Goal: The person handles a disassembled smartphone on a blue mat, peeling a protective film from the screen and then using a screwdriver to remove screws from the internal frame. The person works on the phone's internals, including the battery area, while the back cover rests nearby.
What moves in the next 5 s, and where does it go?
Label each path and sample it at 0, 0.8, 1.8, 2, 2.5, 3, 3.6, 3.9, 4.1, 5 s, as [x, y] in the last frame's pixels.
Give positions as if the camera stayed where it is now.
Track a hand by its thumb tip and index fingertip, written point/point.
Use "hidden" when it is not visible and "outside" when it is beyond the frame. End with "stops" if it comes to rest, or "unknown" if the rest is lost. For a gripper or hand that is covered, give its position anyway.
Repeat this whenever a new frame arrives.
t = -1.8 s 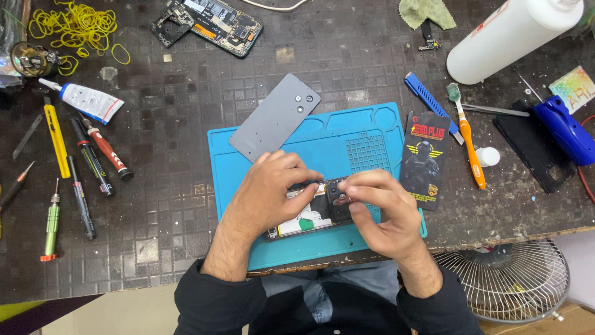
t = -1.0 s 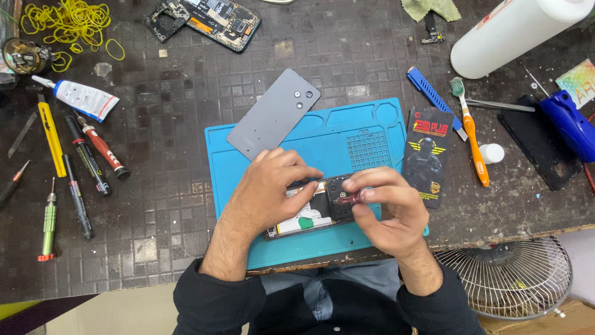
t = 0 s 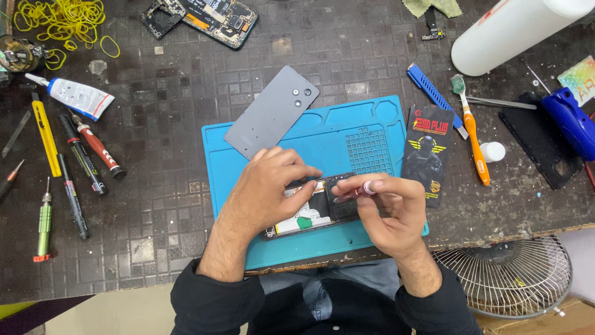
red precision screwdriver: [353, 194] [355, 192] [376, 185] [386, 174] [383, 176] [374, 189] [375, 190] [379, 197] [380, 186] [376, 194]
grey phone back cover: [272, 112] [272, 112] [272, 112] [272, 112] [272, 112] [276, 114] [277, 114] [281, 120] [288, 126] [291, 132]
left hand: [315, 187]/[317, 176] [311, 186]/[316, 176] [327, 206]/[323, 197] [295, 159]/[295, 149] [273, 146]/[275, 136] [286, 156]/[262, 114] [274, 161]/[245, 110] [270, 164]/[246, 111] [270, 168]/[254, 112] [284, 167]/[296, 140]
right hand: [359, 199]/[375, 185] [354, 200]/[375, 179] [367, 189]/[410, 166] [378, 179]/[412, 155] [375, 179]/[404, 156] [367, 192]/[389, 176] [374, 193]/[389, 175] [374, 199]/[396, 185] [380, 191]/[402, 176] [368, 195]/[397, 181]

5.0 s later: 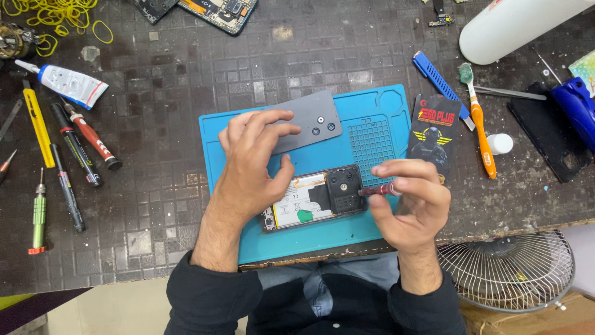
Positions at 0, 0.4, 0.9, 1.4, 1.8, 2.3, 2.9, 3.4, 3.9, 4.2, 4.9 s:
red precision screwdriver: [379, 190] [381, 186] [378, 190] [376, 192] [380, 187] [382, 182] [381, 177] [378, 180] [383, 188] stops
left hand: [283, 161]/[296, 132] [289, 161]/[298, 135] [290, 162]/[299, 134] [291, 160]/[298, 132] [290, 160]/[296, 132] [289, 159]/[296, 134] [323, 300]/[316, 275] [306, 256]/[287, 249] [325, 275]/[293, 299] [337, 160]/[332, 153] [347, 169]/[351, 158]
right hand: [371, 190]/[401, 177] [379, 188]/[401, 174] [370, 198]/[396, 186] [379, 192]/[394, 178] [380, 190]/[397, 173] [376, 186]/[404, 170] [381, 181]/[412, 163] [375, 185]/[407, 167] [377, 194]/[406, 179] [379, 193]/[404, 179] [381, 191]/[408, 175]

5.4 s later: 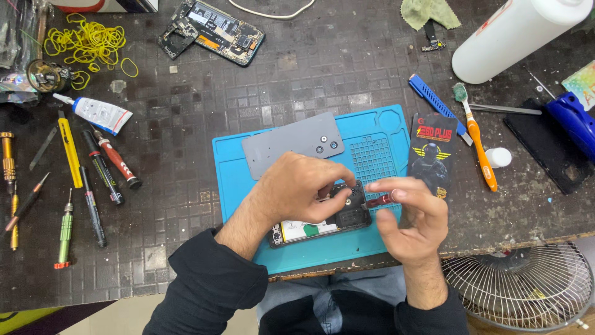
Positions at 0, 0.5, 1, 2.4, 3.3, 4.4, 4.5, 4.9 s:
red precision screwdriver: [381, 200] [381, 197] [384, 194] [379, 187] [363, 178] [370, 185] stops
left hand: [346, 195]/[348, 188] [355, 214]/[353, 197] [357, 217]/[354, 198] [304, 155]/[298, 144] [318, 156]/[312, 151] [322, 159]/[317, 153] stops
right hand: [373, 210]/[401, 194] [371, 203]/[401, 184] [382, 200]/[409, 179] [379, 192]/[404, 175] [366, 180]/[379, 162] [368, 189]/[395, 174] [371, 191]/[396, 177] [376, 186]/[395, 175]

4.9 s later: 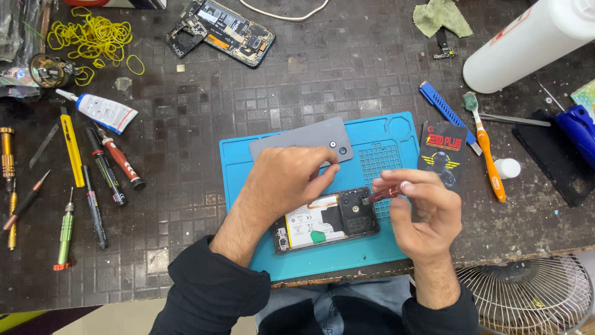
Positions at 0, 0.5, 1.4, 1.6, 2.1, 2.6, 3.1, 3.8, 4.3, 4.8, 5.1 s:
red precision screwdriver: [386, 194] [384, 201] [383, 199] [384, 197] [386, 198] [385, 190] [403, 194] [394, 184] [386, 192] stops
left hand: [337, 169]/[331, 164] [337, 171]/[333, 165] [340, 175]/[337, 168] [341, 176]/[338, 169] [343, 180]/[341, 174] [349, 201]/[347, 182] [349, 205]/[343, 200] [317, 171]/[319, 159] [323, 169]/[321, 159] [326, 165]/[324, 158] [328, 161]/[325, 158]
right hand: [389, 197]/[410, 187] [378, 204]/[407, 191] [378, 206]/[406, 193] [386, 201]/[409, 188] [382, 203]/[412, 189] [379, 199]/[408, 176] [397, 195]/[438, 176] [389, 190]/[419, 166] [381, 195]/[402, 181] [391, 200]/[407, 182] [392, 193]/[410, 182]

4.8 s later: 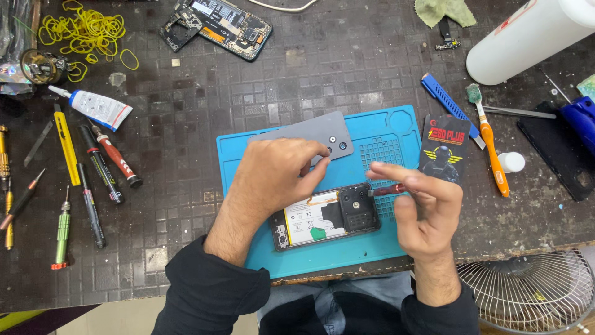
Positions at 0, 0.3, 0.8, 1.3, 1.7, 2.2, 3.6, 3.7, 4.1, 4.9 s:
red precision screwdriver: [390, 190] [389, 187] [396, 185] [391, 182] [391, 183] [391, 186] [390, 187] [392, 180] [403, 185] [400, 173]
left hand: [326, 161]/[324, 154] [329, 157]/[326, 154] [332, 160]/[328, 155] [334, 162]/[330, 157] [335, 164]/[332, 159] [336, 165]/[332, 160] [338, 167]/[335, 160] [339, 167]/[335, 160] [355, 201]/[349, 187] [328, 171]/[331, 165]
right hand: [394, 197]/[410, 179] [394, 190]/[413, 179] [394, 189]/[427, 178] [384, 190]/[418, 174] [390, 186]/[421, 169] [388, 193]/[419, 177] [382, 193]/[418, 176] [382, 187]/[418, 168] [396, 189]/[443, 173] [393, 179]/[432, 160]

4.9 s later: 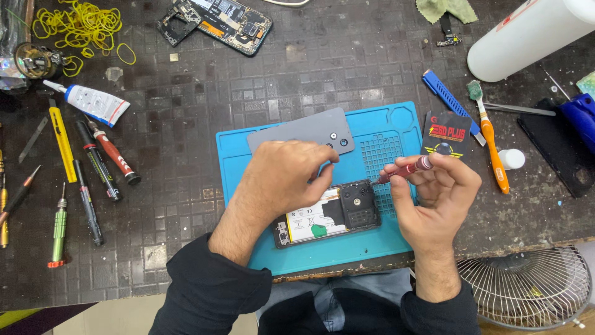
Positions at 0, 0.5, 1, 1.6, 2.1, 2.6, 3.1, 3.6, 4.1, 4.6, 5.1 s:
red precision screwdriver: [403, 171] [402, 173] [390, 180] [393, 184] [395, 183] [394, 183] [390, 186] [389, 178] stops
left hand: [330, 169]/[333, 163] [326, 156]/[327, 140] [331, 160]/[329, 141] stops
right hand: [396, 177]/[435, 158] [394, 177]/[434, 163] [382, 185]/[412, 174] [391, 189]/[417, 177] [395, 185]/[420, 177] [387, 195]/[417, 177] [384, 194]/[411, 182] [381, 189]/[411, 176] [386, 183]/[422, 171] [389, 182]/[429, 173] [385, 184]/[421, 174]

